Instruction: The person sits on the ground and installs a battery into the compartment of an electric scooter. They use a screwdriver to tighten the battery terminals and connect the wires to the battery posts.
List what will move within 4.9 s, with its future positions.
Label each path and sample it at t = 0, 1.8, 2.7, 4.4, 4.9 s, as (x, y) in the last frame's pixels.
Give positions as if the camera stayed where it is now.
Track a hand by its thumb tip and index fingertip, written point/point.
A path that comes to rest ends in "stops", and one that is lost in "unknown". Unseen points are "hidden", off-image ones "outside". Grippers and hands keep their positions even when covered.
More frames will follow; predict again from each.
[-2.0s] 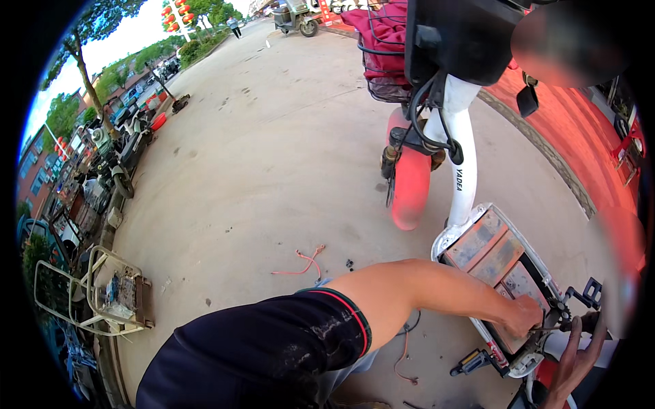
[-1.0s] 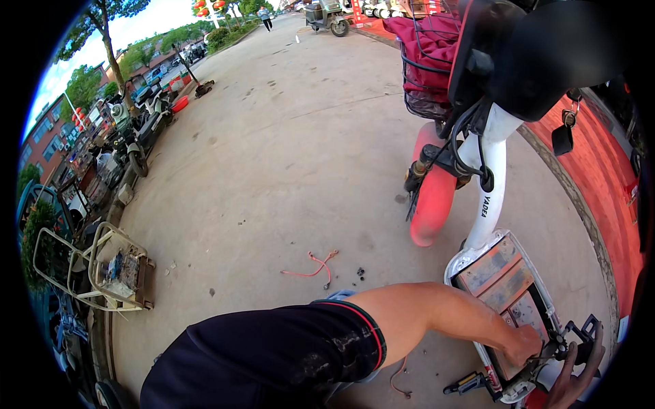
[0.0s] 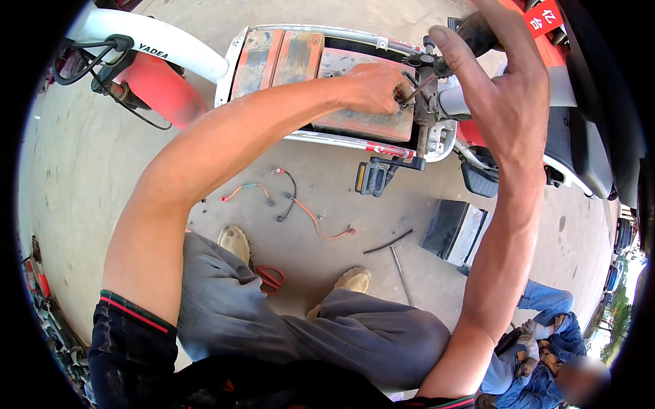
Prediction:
black-handled screwdriver: (444, 64) hidden (470, 72) hidden hidden
left hand: (391, 107)/(404, 101) (403, 113)/(410, 109) (431, 77)/(432, 59) unknown

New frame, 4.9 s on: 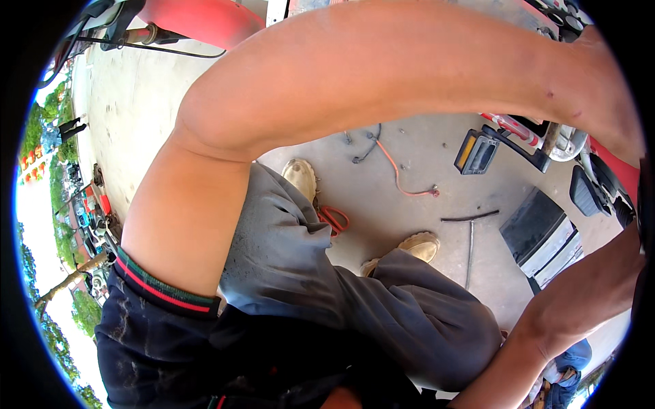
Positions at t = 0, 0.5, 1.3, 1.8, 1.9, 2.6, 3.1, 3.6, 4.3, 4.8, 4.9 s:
black-handled screwdriver: hidden hidden hidden (403, 226) (424, 224) (452, 212) (409, 212) (417, 236) (415, 209) (442, 172) (445, 173)
orange jumper wire with green tape: (325, 117) (325, 117) (325, 117) (325, 117) (325, 117) (325, 126) (335, 127) (366, 171) (294, 160) (293, 137) (284, 122)

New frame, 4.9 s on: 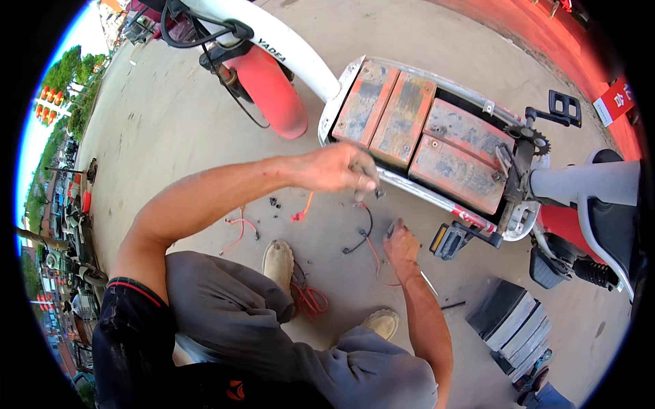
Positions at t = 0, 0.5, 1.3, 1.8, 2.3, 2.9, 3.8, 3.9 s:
black-handled screwdriver: (420, 272) (381, 242) (515, 143) (501, 174) (513, 167) (488, 214) (488, 88) (487, 85)
orange jumper wire with green tape: (311, 196) (310, 179) (422, 147) (420, 155) (424, 153) (413, 162) (394, 101) (394, 101)
left hand: (377, 188)/(375, 189) (375, 169)/(372, 172) (475, 127)/(478, 139) (472, 127)/(473, 143) (478, 126)/(477, 138) (467, 148)/(460, 145) (427, 94)/(424, 102) (427, 94)/(424, 101)
right hand: (385, 237)/(395, 229) (372, 243)/(379, 239) (482, 120)/(484, 115) (486, 146)/(485, 127) (487, 146)/(488, 136) (473, 139)/(479, 133) (541, 22)/(530, 49) (542, 22)/(531, 48)

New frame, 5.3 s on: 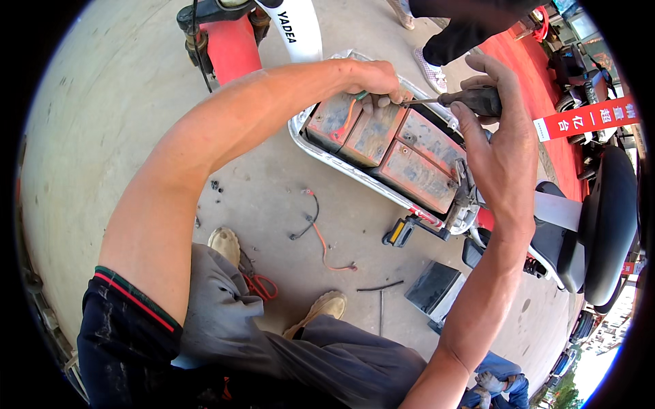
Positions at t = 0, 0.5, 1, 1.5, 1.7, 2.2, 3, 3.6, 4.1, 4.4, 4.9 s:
black-handled screwdriver: (450, 99) (470, 97) (463, 76) (463, 68) (458, 63) (459, 65) stops
orange jumper wire with green tape: (360, 96) (367, 81) (356, 71) (346, 63) (343, 67) (351, 70) (350, 69) (347, 67) stops
left hand: (400, 97)/(390, 103) (407, 91)/(400, 98) (404, 89)/(402, 82) (408, 93)/(406, 79) stops
right hand: (461, 104)/(474, 62) (487, 95)/(504, 72) (474, 67)/(504, 38) (475, 49)/(499, 20) (472, 37)/(501, 7) (473, 50)/(491, 8) (475, 53)/(495, 18) (485, 65)/(491, 12) (475, 41)/(497, 6) (475, 49)/(490, 7) (479, 52)/(489, 9)

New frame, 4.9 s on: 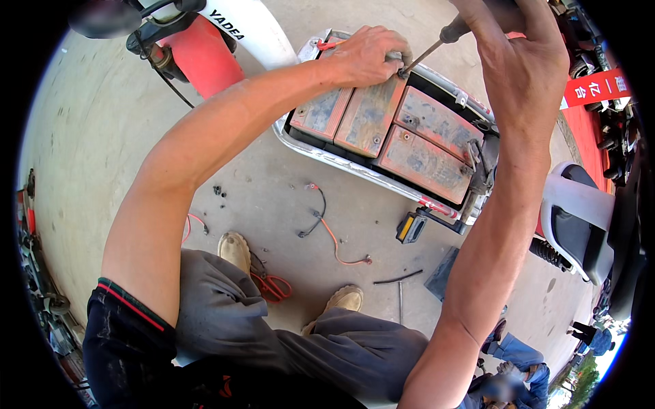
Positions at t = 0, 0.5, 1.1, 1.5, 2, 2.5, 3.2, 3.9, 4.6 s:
black-handled screwdriver: (453, 32) (439, 25) (451, 25) (451, 27) (451, 25) (451, 23) (443, 16) (531, 103) (562, 152)
orange jumper wire with green tape: (332, 45) (335, 42) (334, 43) (337, 40) (332, 48) (347, 32) (344, 34) (331, 31) (341, 34)
left hand: (397, 62)/(404, 57) (397, 68)/(403, 58) (398, 67)/(405, 60) (396, 69)/(405, 59) (400, 93)/(405, 60) (398, 95)/(400, 61) (401, 88)/(400, 63) (400, 68)/(394, 61) (398, 77)/(397, 70)
right hand: (475, 5)/outside outside outside outside outside outside outside (619, 98)/(593, 102) unknown

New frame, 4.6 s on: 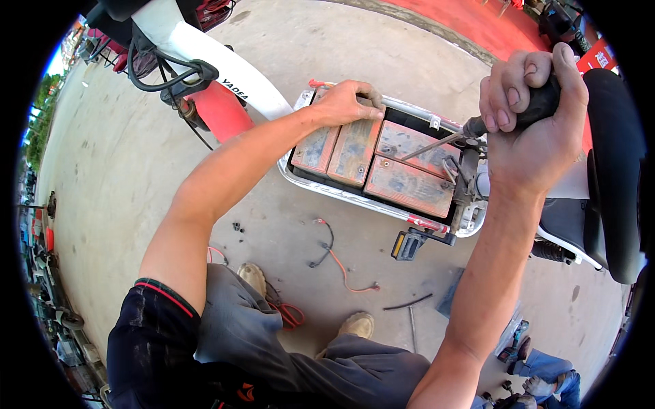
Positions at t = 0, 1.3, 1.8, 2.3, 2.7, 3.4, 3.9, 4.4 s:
black-handled screwdriver: (475, 127) hidden hidden (453, 167) (448, 158) (478, 186) (383, 175) (346, 160)
orange jumper wire with green tape: (327, 85) hidden hidden hidden (317, 91) (322, 100) (326, 106) (355, 91)
left hand: (378, 115)/(378, 109) (379, 102)/(373, 92) (322, 281)/(324, 272) (349, 267)/(349, 263) (322, 160)/(321, 150) (332, 78)/(322, 78) (326, 92)/(323, 96) (322, 88)/(321, 91)

